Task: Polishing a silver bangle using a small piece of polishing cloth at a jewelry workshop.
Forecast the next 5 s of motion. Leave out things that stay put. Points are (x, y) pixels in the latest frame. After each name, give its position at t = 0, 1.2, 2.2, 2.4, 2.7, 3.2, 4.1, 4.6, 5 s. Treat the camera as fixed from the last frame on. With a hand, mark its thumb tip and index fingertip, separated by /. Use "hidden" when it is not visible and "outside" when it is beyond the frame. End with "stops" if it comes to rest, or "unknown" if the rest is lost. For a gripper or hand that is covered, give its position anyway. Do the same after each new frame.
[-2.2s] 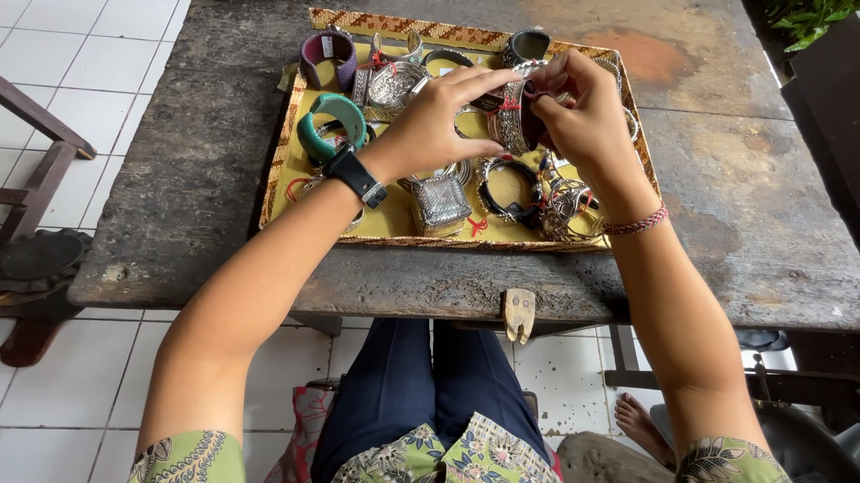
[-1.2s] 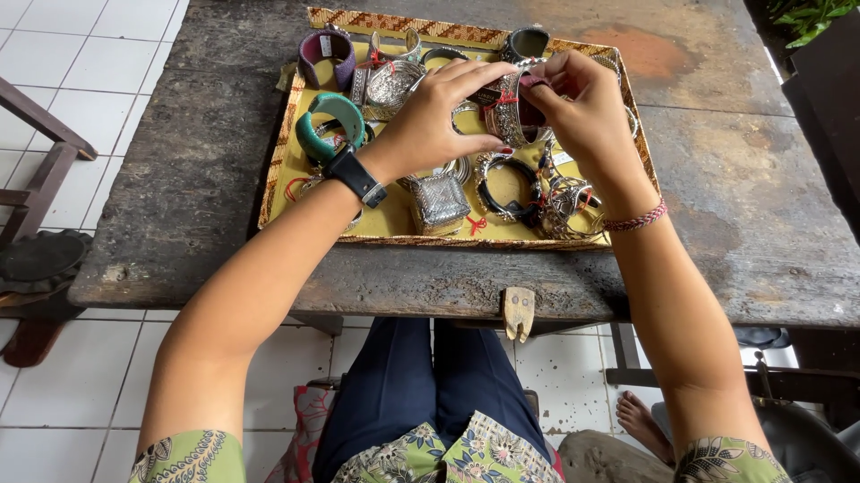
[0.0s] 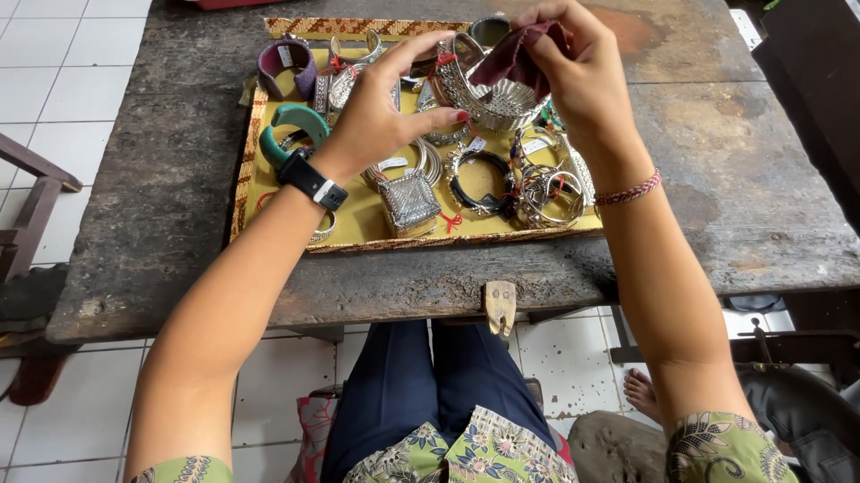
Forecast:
wide engraved silver bangle: (473, 83) (470, 106) (471, 122) (466, 114) (469, 134) (469, 122) (459, 112) (467, 111) (471, 114)
maroon polishing cloth: (520, 58) (489, 84) (485, 103) (480, 96) (442, 124) (484, 104) (432, 135) (441, 135) (470, 151)
left hand: (462, 112)/(449, 32) (463, 121)/(477, 70) (475, 146)/(482, 85) (467, 134)/(473, 74) (473, 159)/(484, 94) (468, 131)/(481, 90) (439, 94)/(465, 110) (455, 111)/(476, 88) (462, 121)/(477, 80)
right hand: (527, 30)/(518, 27) (475, 82)/(508, 99) (496, 102)/(505, 101) (476, 86)/(503, 92) (500, 108)/(503, 107) (484, 104)/(494, 108) (474, 114)/(489, 139) (473, 101)/(493, 120) (480, 111)/(486, 109)

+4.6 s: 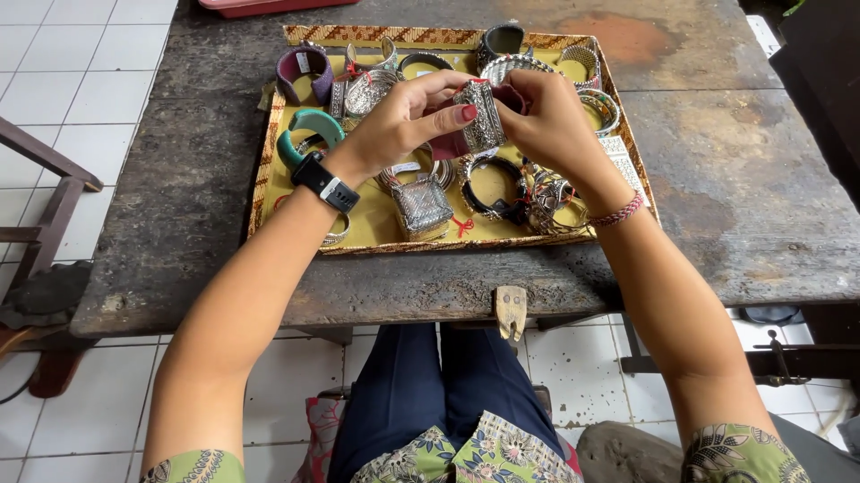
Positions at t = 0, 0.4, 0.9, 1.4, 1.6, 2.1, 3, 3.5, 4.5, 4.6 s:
maroon polishing cloth: (454, 138) (484, 154) (467, 148) (463, 118) (511, 137) (473, 141) (465, 132) (462, 123) (511, 150) (508, 152)
left hand: (470, 115)/(491, 92) (476, 124)/(492, 85) (475, 123)/(490, 87) (481, 134)/(492, 83) (481, 135)/(488, 79) (461, 96)/(481, 93) (474, 116)/(483, 81) (476, 117)/(490, 85) (482, 131)/(492, 78) (483, 131)/(491, 76)
right hand: (487, 105)/(507, 124) (494, 115)/(500, 113) (494, 103)/(506, 108) (501, 104)/(509, 103) (502, 112)/(509, 98) (498, 113)/(495, 120) (491, 84)/(517, 110) (490, 84)/(509, 107) (510, 108)/(507, 100) (511, 106)/(509, 102)

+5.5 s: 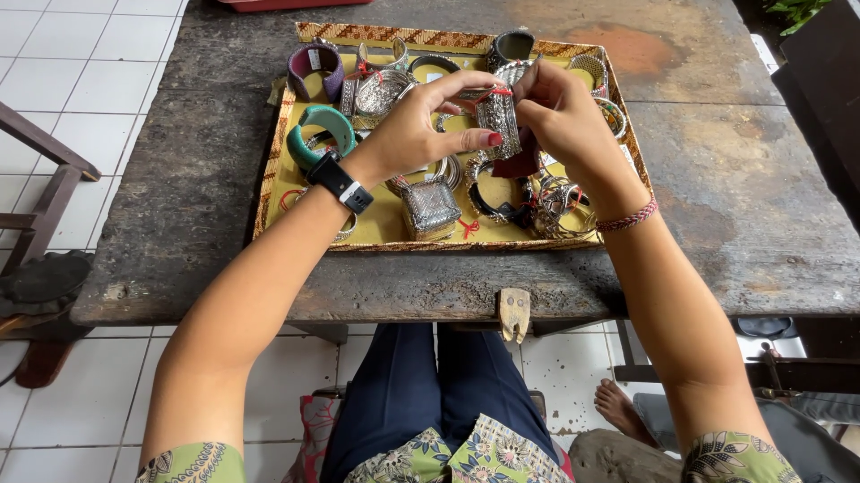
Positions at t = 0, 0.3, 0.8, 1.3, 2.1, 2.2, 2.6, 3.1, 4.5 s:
wide engraved silver bangle: (500, 123) (498, 121) (499, 124) (499, 127) (500, 128) (500, 128) (500, 130) (499, 126) (480, 102)
maroon polishing cloth: (517, 158) (467, 118) (472, 131) (472, 132) (474, 134) (473, 134) (473, 134) (505, 159) (476, 137)
left hand: (494, 139)/(501, 83) (494, 136)/(502, 83) (495, 140)/(503, 86) (496, 141)/(505, 91) (498, 144)/(507, 92) (497, 145)/(508, 94) (497, 145)/(506, 95) (494, 141)/(503, 86) (467, 78)/(495, 83)
right hand: (521, 117)/(520, 109) (508, 95)/(520, 105) (511, 105)/(518, 112) (509, 107)/(520, 111) (503, 107)/(518, 111) (501, 106)/(517, 112) (500, 106)/(520, 112) (508, 116)/(516, 111) (492, 100)/(508, 126)

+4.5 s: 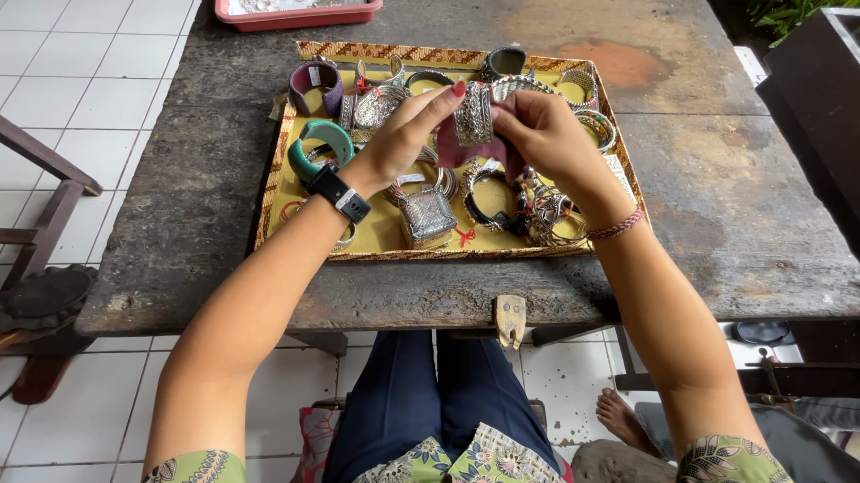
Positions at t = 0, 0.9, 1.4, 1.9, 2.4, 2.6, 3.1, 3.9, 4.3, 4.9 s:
wide engraved silver bangle: (473, 114) (471, 121) (474, 131) (472, 123) (476, 128) (478, 128) (483, 130) stops
left hand: (460, 92)/(487, 96) (454, 97)/(465, 90) (466, 97)/(468, 144) (458, 94)/(440, 127) (464, 102)/(458, 136) (465, 103)/(487, 122) (468, 114)/(476, 129) stops
right hand: (485, 112)/(500, 137) (486, 116)/(490, 133) (486, 138)/(485, 128) (485, 132)/(494, 127) (493, 122)/(496, 130) (495, 122)/(497, 131) (490, 126)/(498, 127) (495, 127)/(499, 132) (502, 138)/(501, 131) (494, 125)/(497, 133)

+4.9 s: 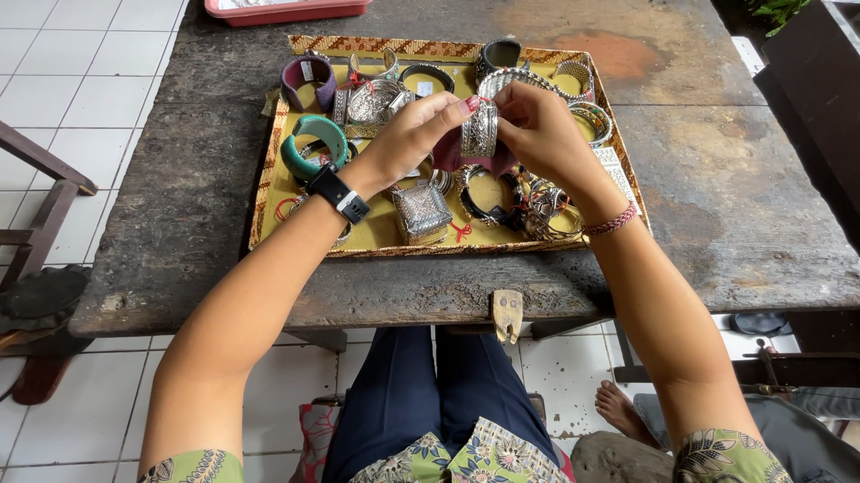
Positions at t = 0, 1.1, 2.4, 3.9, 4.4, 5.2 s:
wide engraved silver bangle: (480, 127) (484, 141) (485, 126) (456, 101) (472, 118) (478, 107)
maroon polishing cloth: (470, 156) (461, 164) (470, 162) (481, 137) (480, 160) (474, 146)
left hand: (467, 111)/(475, 126) (477, 122)/(475, 133) (477, 122)/(478, 108) (427, 76)/(471, 126) (463, 110)/(469, 91) (466, 114)/(478, 114)
right hand: (490, 118)/(493, 126) (510, 150)/(498, 142) (496, 134)/(494, 127) (477, 100)/(499, 138) (483, 128)/(490, 149) (488, 110)/(499, 132)

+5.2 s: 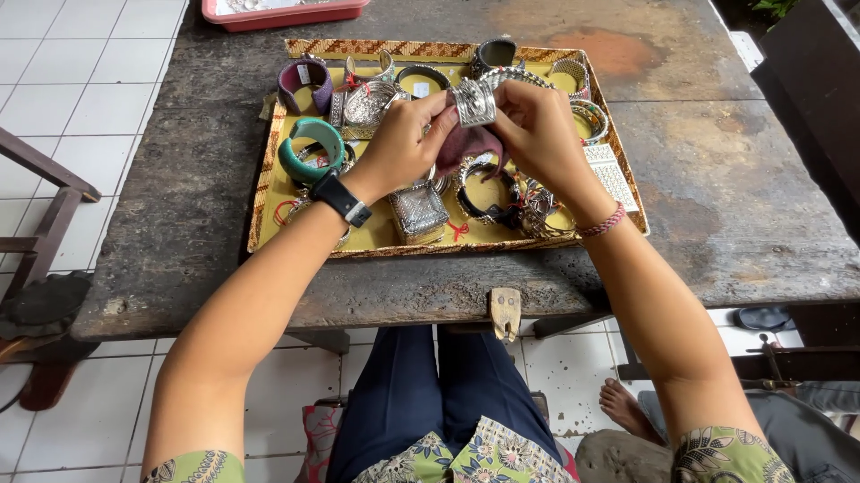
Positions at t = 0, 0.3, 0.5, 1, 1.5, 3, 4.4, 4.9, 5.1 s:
wide engraved silver bangle: (473, 106) (456, 96) (454, 99) (459, 102) (486, 124) (483, 134) (480, 141) stops
maroon polishing cloth: (470, 145) (499, 105) (496, 105) (488, 119) (455, 122) (451, 130) (451, 137) stops
left hand: (461, 114)/(474, 114) (445, 104)/(438, 129) (449, 104)/(434, 132) (454, 109)/(453, 137) (450, 140)/(444, 161) (442, 134)/(457, 145) (446, 133)/(450, 149) stops
right hand: (483, 109)/(495, 131) (523, 57)/(517, 90) (500, 94)/(490, 92) (505, 101)/(503, 90) (480, 103)/(492, 94) (485, 120)/(480, 111) (470, 121)/(482, 115) stops

